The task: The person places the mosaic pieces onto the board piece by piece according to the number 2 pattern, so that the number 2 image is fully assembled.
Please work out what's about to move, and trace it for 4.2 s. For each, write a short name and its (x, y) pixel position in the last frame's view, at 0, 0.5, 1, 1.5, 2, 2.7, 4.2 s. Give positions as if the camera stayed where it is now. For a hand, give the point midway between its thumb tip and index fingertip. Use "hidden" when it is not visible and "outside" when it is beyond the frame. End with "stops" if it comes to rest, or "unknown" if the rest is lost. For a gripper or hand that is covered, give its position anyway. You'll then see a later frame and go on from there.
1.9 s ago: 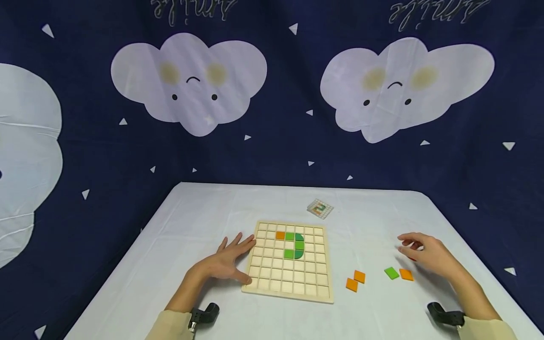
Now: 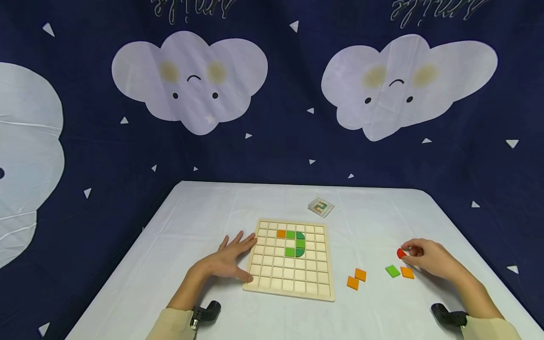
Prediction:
red quarter-circle mosaic piece: (401, 253) (399, 252) (399, 252) (389, 248) (378, 245) (360, 242) (338, 238)
right hand: (403, 255) (398, 253) (397, 253) (389, 250) (377, 247) (360, 244) (338, 239)

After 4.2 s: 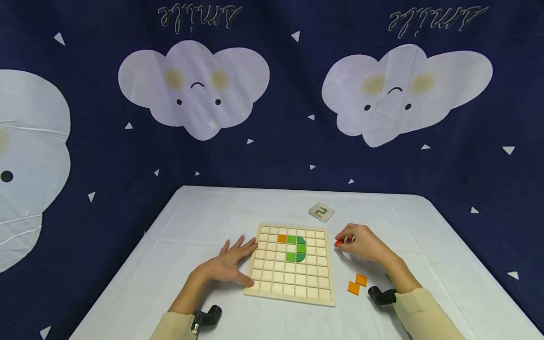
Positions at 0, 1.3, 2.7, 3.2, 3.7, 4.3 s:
red quarter-circle mosaic piece: (339, 243) (323, 242) (302, 245) (292, 246) (282, 253) (280, 255)
right hand: (339, 244) (322, 244) (299, 248) (289, 251) (280, 257) (278, 260)

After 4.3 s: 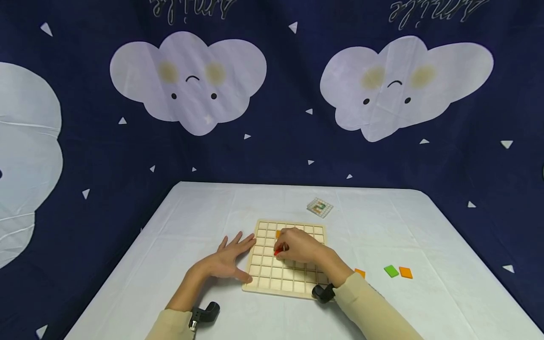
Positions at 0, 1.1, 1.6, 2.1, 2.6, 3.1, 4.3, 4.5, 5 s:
right hand: (276, 256) (284, 252) (295, 246) (308, 245) (318, 249) (328, 248) (347, 254) (351, 256) (362, 256)

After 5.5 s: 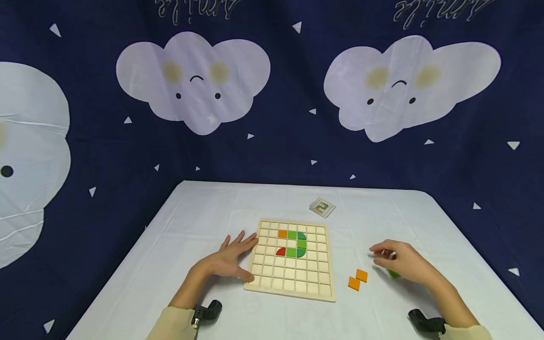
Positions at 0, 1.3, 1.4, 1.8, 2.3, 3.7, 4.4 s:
light green square mosaic piece: (394, 274) (395, 272) (395, 272) (394, 273) (390, 269) (368, 262) (347, 255)
right hand: (373, 256) (395, 273) (396, 273) (394, 273) (390, 270) (368, 264) (347, 257)

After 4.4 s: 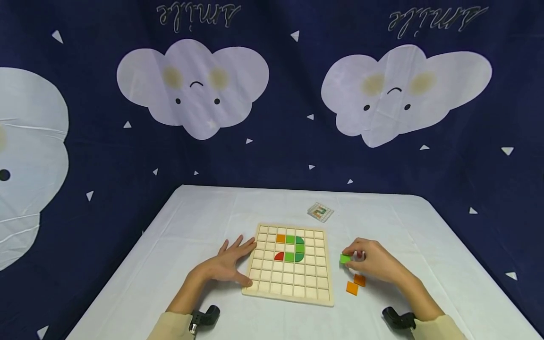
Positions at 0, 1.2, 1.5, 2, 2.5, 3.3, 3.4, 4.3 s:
light green square mosaic piece: (345, 259) (317, 250) (311, 250) (301, 253) (293, 257) (282, 264) stops
right hand: (345, 261) (317, 250) (311, 251) (300, 256) (292, 260) (280, 267) stops

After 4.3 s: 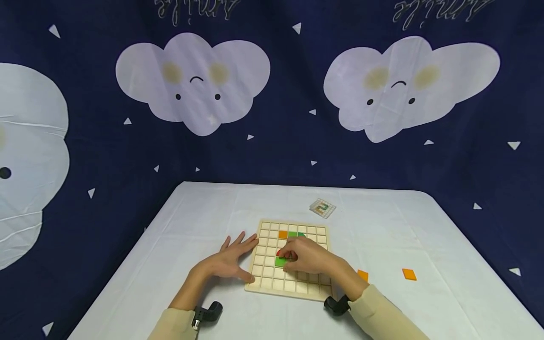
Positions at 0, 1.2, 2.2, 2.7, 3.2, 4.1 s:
orange square mosaic piece: (363, 276) (363, 276) (363, 276) (363, 276) (362, 275) (354, 270)
right hand: (282, 264) (315, 263) (344, 267) (356, 273) (361, 277) (354, 272)

